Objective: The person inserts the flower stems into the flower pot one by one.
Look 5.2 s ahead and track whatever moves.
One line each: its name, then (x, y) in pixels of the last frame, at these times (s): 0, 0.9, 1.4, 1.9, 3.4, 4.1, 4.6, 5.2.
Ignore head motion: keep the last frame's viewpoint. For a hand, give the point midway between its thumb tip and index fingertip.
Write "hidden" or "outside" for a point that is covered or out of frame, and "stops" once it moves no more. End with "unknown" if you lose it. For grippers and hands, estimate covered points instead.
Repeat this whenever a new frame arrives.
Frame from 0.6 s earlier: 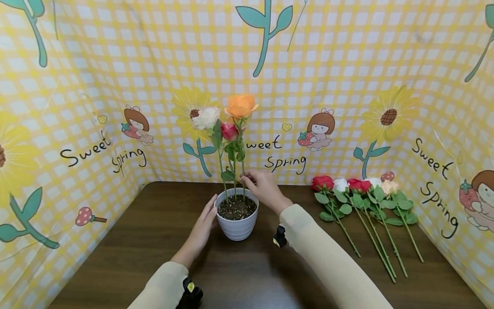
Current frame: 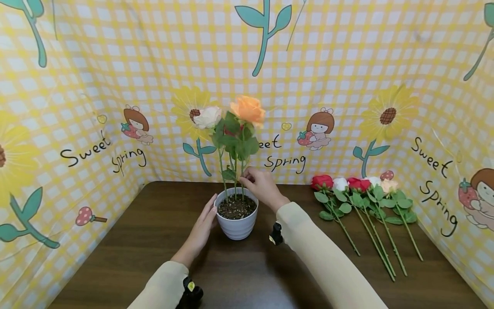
orange rose: (244, 146) (247, 148) (247, 148) (246, 149) (251, 148) (256, 149) stops
right hand: (233, 180) (239, 184) (236, 184) (237, 186) (237, 185) (241, 183) (255, 186) (284, 198)

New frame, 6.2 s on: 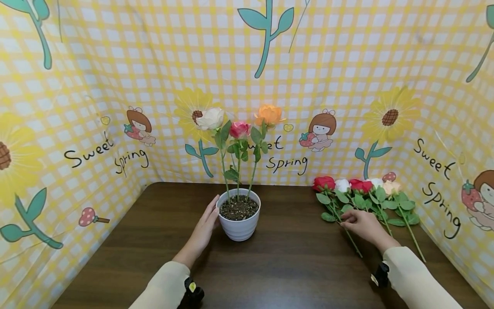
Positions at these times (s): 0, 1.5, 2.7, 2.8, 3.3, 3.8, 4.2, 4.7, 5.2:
red rose: (338, 215) (334, 209) (315, 168) (312, 165) (296, 155) (270, 148) (252, 157) (239, 163) (238, 167)
right hand: (331, 220) (329, 220) (305, 192) (302, 189) (284, 179) (257, 174) (241, 177) (230, 181) (229, 185)

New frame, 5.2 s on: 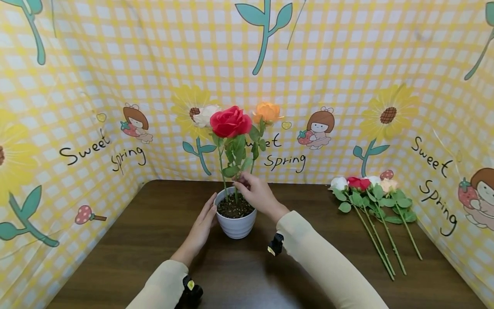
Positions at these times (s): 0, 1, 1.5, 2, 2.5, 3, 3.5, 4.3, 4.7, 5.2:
right hand: (226, 183) (227, 192) (227, 193) (227, 193) (226, 191) (228, 189) (240, 189) (286, 192) (317, 194) (344, 208)

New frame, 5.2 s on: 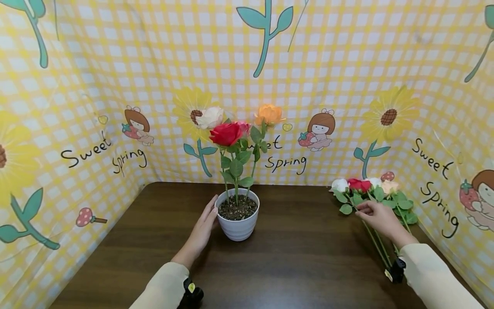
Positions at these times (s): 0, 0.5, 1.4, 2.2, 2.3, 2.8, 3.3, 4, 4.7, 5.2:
white rose: (364, 223) (364, 223) (363, 222) (358, 208) (357, 204) (336, 186) (313, 166) (278, 153) (241, 145) (228, 152)
right hand: (345, 210) (356, 224) (355, 230) (349, 216) (347, 213) (330, 200) (306, 185) (269, 176) (231, 169) (219, 172)

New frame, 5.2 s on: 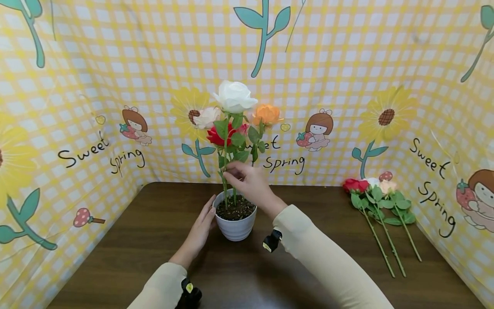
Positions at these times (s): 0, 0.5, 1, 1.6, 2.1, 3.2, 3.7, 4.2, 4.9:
white rose: (225, 153) (221, 157) (220, 162) (218, 164) stops
right hand: (216, 172) (212, 173) (211, 181) (210, 186) (211, 186) (212, 188) (211, 185) (211, 185) (223, 186)

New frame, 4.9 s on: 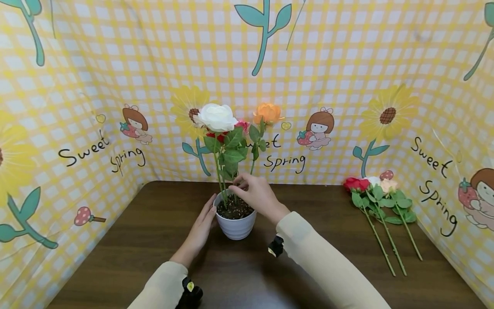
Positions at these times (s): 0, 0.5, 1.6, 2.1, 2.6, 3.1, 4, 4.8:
red rose: (370, 223) (370, 223) (370, 223) (370, 223) (370, 223) (370, 224) (369, 220) (366, 200)
right hand: (224, 185) (247, 185) (318, 196) (349, 209) (361, 220) (361, 229) (359, 226) (355, 211)

